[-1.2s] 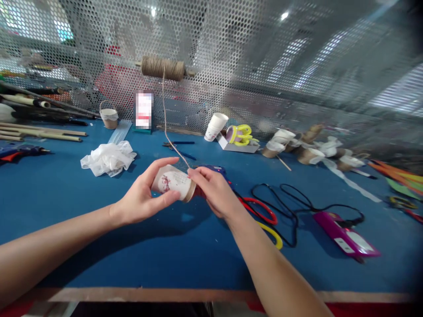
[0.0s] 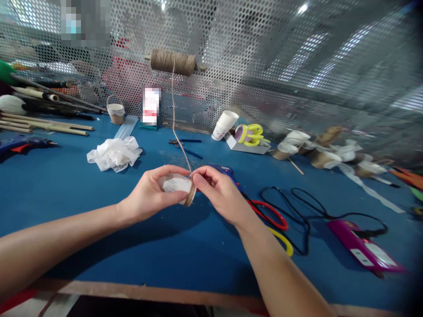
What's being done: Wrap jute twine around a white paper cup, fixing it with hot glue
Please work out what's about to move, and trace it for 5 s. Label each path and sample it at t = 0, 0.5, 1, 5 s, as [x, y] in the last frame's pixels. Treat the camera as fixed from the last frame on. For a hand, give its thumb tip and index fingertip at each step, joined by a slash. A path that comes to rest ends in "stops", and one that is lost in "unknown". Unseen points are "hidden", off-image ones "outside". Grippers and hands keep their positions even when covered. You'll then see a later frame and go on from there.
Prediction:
left hand: [190, 196]/[189, 177] [189, 200]/[191, 182] [186, 186]/[187, 185] [176, 178]/[183, 178]
right hand: [190, 175]/[190, 179] [184, 183]/[186, 181] [195, 172]/[196, 173] unknown

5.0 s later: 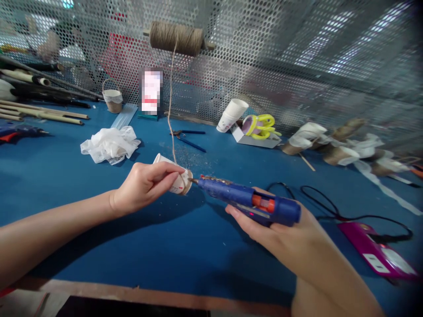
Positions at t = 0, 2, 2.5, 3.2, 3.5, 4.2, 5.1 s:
white paper cup with twine wrapping: [175, 177] [175, 176] [175, 177] [178, 182] [176, 180] [180, 188] [182, 192]
blue hot glue gun: hidden [253, 202] [252, 195] [250, 187] [239, 154] [236, 170] [236, 170]
jute twine strand: [169, 122] [171, 121] [173, 120] [178, 120] [175, 115] [191, 115] [199, 122]
left hand: [175, 173]/[183, 173] [175, 175]/[182, 173] [178, 180]/[186, 179] [180, 184]/[188, 185] [178, 183]/[186, 180] [179, 189]/[191, 186] [178, 188]/[190, 187]

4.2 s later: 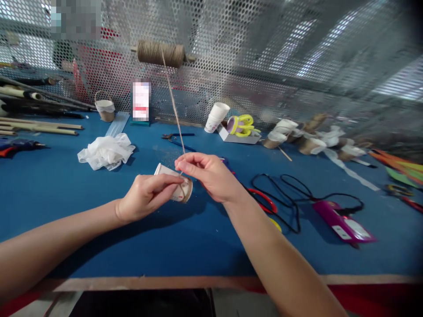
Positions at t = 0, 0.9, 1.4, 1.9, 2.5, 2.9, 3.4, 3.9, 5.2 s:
white paper cup with twine wrapping: [174, 184] [176, 187] [176, 184] [176, 185] [177, 181] [169, 180] [165, 186] [167, 190] [173, 205]
jute twine strand: [178, 122] [185, 127] [181, 125] [181, 125] [179, 126] [174, 124] [169, 125] [169, 128] [158, 134]
left hand: [173, 185]/[183, 181] [173, 184]/[183, 182] [173, 189]/[185, 189] [175, 189]/[189, 189] [175, 193]/[184, 172] [177, 169]/[174, 157] [178, 179]/[175, 177] [177, 186]/[173, 182] [183, 201]/[180, 193]
right hand: [175, 165]/[177, 169] [183, 164]/[187, 170] [181, 167]/[185, 173] [183, 165]/[186, 173] [181, 162]/[185, 173] [176, 169]/[184, 173] [170, 186]/[178, 177] [175, 163]/[183, 167] [179, 183]/[169, 177]

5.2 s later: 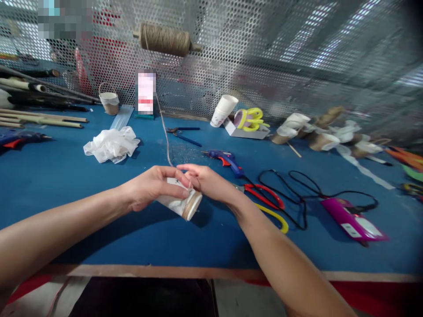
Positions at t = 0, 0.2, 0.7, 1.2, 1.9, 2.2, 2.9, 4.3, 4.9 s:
white paper cup with twine wrapping: [180, 199] [177, 186] [175, 181] [176, 178] [169, 173] [171, 174] stops
blue hot glue gun: [226, 159] [226, 159] [226, 158] [250, 137] [221, 170] [215, 176] [216, 183] [218, 175] [221, 177]
left hand: [191, 195]/[188, 187] [189, 183]/[183, 176] [188, 177]/[184, 171] [185, 170]/[182, 169] [175, 165]/[175, 166] [176, 166]/[177, 168] [175, 168]/[177, 168] [174, 172]/[178, 172] [175, 173]/[178, 173]
right hand: [186, 178]/[175, 171] [204, 156]/[200, 153] [232, 156]/[234, 158] [237, 154]/[241, 152] [208, 181]/[209, 185] [204, 186]/[215, 195] [205, 190]/[213, 194] [209, 185]/[221, 194] [208, 186]/[217, 194]

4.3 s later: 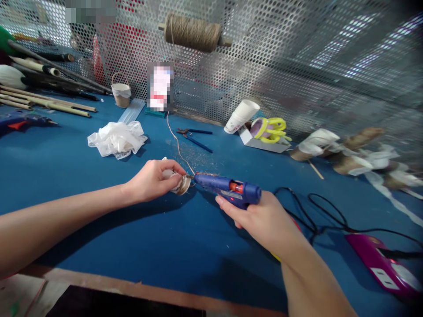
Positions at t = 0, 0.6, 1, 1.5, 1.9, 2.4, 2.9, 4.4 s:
white paper cup with twine wrapping: [176, 180] [177, 181] [177, 182] [176, 180] [175, 179] [176, 178] [179, 179] [186, 198]
blue hot glue gun: [229, 188] [232, 192] [232, 192] [229, 196] [225, 201] [241, 172] [229, 162] [234, 166]
jute twine strand: [174, 135] [174, 135] [174, 135] [173, 134] [173, 135] [173, 134] [171, 132] [181, 140]
left hand: [179, 177]/[183, 178] [179, 179]/[183, 179] [179, 178]/[183, 179] [179, 176]/[182, 176] [179, 174]/[181, 174] [179, 171]/[181, 172] [183, 177]/[187, 176] [193, 194]/[194, 187]
right hand: [217, 198]/[231, 211] [216, 199]/[226, 210] [216, 199]/[224, 210] [215, 205]/[224, 214] [213, 208]/[222, 216] [226, 181]/[229, 187] [227, 163]/[233, 174] [204, 173]/[207, 175]

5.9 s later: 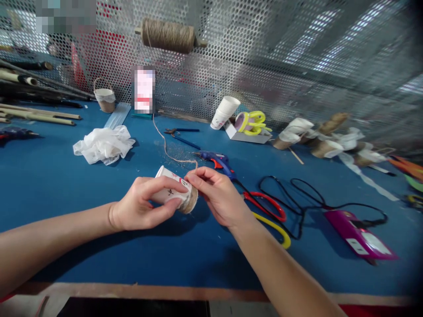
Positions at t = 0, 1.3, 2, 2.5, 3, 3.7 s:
white paper cup with twine wrapping: [176, 191] [168, 177] [170, 179] [174, 189] [175, 191] [173, 185]
left hand: [177, 200]/[185, 193] [174, 169]/[175, 166] [180, 175]/[179, 163] [183, 189]/[188, 177] [180, 181]/[183, 182] [174, 177]/[177, 175]
right hand: [187, 174]/[188, 177] [184, 185]/[186, 185] [188, 183]/[190, 187] [188, 174]/[178, 172] [203, 162]/[193, 166] [220, 165]/[223, 167]

